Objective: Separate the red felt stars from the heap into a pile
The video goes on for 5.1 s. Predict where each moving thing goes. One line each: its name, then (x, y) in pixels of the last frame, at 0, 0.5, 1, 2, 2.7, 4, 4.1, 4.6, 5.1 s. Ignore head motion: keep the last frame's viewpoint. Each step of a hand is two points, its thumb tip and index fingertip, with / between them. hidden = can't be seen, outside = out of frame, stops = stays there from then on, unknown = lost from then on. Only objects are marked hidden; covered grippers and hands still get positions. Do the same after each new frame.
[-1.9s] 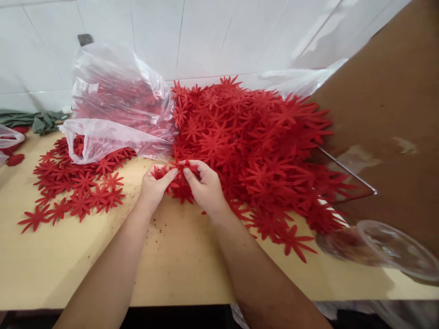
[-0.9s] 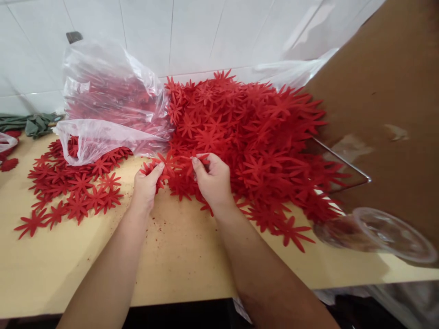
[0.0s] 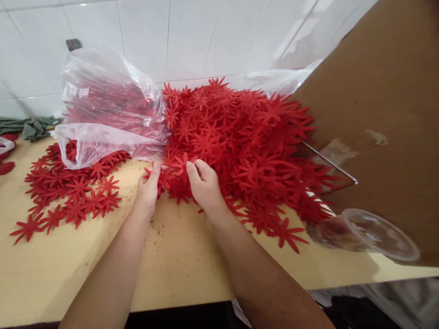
bunch of red felt stars: (160, 174) (167, 172) (167, 170) (174, 169) (176, 170) (178, 168) (180, 168) (166, 174) (173, 171)
left hand: (160, 162)/(168, 169) (174, 170)/(167, 168) (182, 175)/(176, 173) (171, 170)/(172, 167) (171, 171)/(171, 174) (174, 170)/(173, 163) (173, 169)/(175, 164) (159, 165)/(170, 160) (173, 177)/(173, 164)
right hand: (189, 162)/(196, 177) (181, 166)/(178, 164) (174, 171)/(172, 168) (177, 168)/(179, 174) (184, 162)/(191, 181) (182, 169)/(179, 155) (182, 170)/(180, 154) (167, 177)/(173, 166) (192, 161)/(191, 163)

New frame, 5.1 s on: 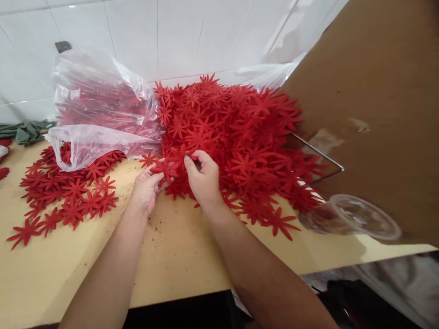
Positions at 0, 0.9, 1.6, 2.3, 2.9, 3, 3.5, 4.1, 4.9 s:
bunch of red felt stars: (167, 168) (161, 169) (167, 168) (157, 174) (162, 169) (164, 173) (167, 170) (168, 174) (167, 174)
left hand: (167, 174)/(166, 162) (157, 163)/(154, 164) (172, 171)/(168, 166) (162, 168)/(158, 168) (161, 168)/(159, 169) (165, 168)/(163, 167) (171, 169)/(164, 171) (180, 175)/(174, 172) (166, 173)/(172, 164)
right hand: (184, 157)/(184, 160) (175, 161)/(177, 170) (174, 165)/(173, 170) (172, 164)/(172, 153) (175, 160)/(188, 175) (173, 162)/(183, 176) (180, 162)/(180, 156) (174, 161)/(175, 168) (188, 156)/(188, 156)

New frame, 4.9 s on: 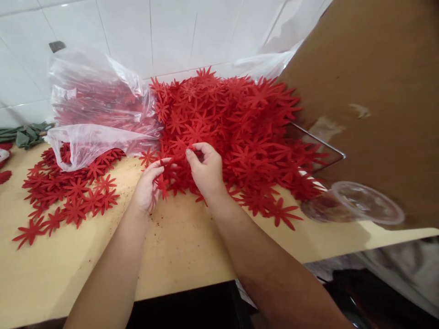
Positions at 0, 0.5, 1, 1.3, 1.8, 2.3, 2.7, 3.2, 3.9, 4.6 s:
bunch of red felt stars: (167, 170) (150, 181) (154, 164) (154, 161) (168, 161) (168, 162) (172, 163) (166, 164) (163, 164) (170, 165)
left hand: (165, 169)/(171, 159) (145, 160)/(156, 157) (157, 164)/(156, 158) (162, 160)/(157, 169) (171, 166)/(170, 164) (166, 166)/(166, 170) (172, 169)/(168, 156) (167, 163)/(166, 161) (161, 161)/(155, 164) (162, 171)/(165, 162)
right hand: (187, 151)/(187, 151) (145, 196)/(148, 177) (179, 154)/(186, 138) (158, 170)/(160, 160) (179, 152)/(180, 153) (188, 149)/(191, 150) (190, 147)/(191, 154) (167, 162)/(175, 170) (181, 151)/(184, 156) (180, 150)/(186, 165)

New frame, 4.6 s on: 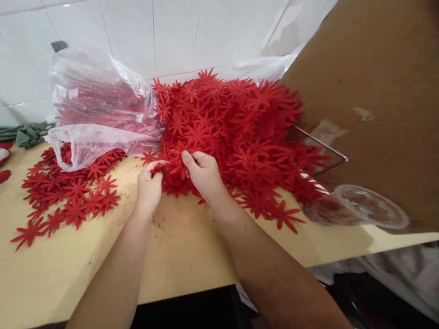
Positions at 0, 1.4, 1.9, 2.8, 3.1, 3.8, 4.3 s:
bunch of red felt stars: (171, 166) (173, 168) (170, 167) (166, 159) (163, 160) (162, 165) (156, 170)
left hand: (163, 172)/(166, 163) (176, 171)/(176, 162) (170, 164)/(171, 161) (159, 161)/(156, 167) (158, 161)/(156, 168) (168, 166)/(167, 165) (145, 160)/(157, 158)
right hand: (181, 151)/(188, 167) (198, 142)/(202, 161) (190, 146)/(203, 165) (178, 155)/(181, 161) (188, 153)/(190, 145) (167, 164)/(169, 167) (172, 160)/(174, 162)

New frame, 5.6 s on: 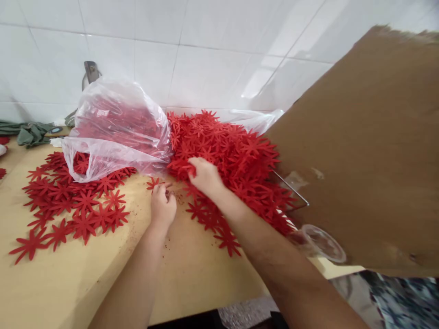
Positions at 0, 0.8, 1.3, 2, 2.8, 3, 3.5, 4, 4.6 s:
bunch of red felt stars: (182, 168) (229, 143) hidden hidden hidden hidden hidden hidden hidden
small stack of red felt stars: hidden hidden hidden (136, 182) (178, 193) (176, 194) (165, 198) (163, 203) hidden
left hand: (171, 193)/(173, 185) (172, 195)/(177, 190) (177, 199)/(182, 197) unknown
right hand: (191, 170)/(185, 163) (223, 144)/(221, 138) (105, 196)/(104, 176) (129, 194)/(134, 182) unknown

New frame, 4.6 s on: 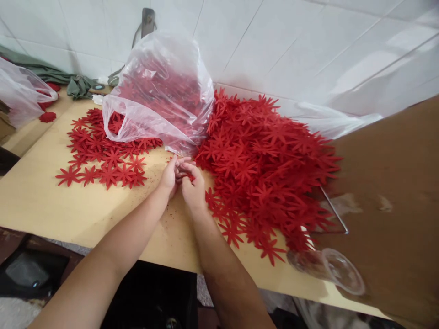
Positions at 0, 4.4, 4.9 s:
left hand: (177, 156)/(191, 157) (189, 164)/(204, 161) (187, 169)/(205, 162)
right hand: (183, 179)/(179, 166) (189, 162)/(194, 142) (190, 161)/(194, 143)

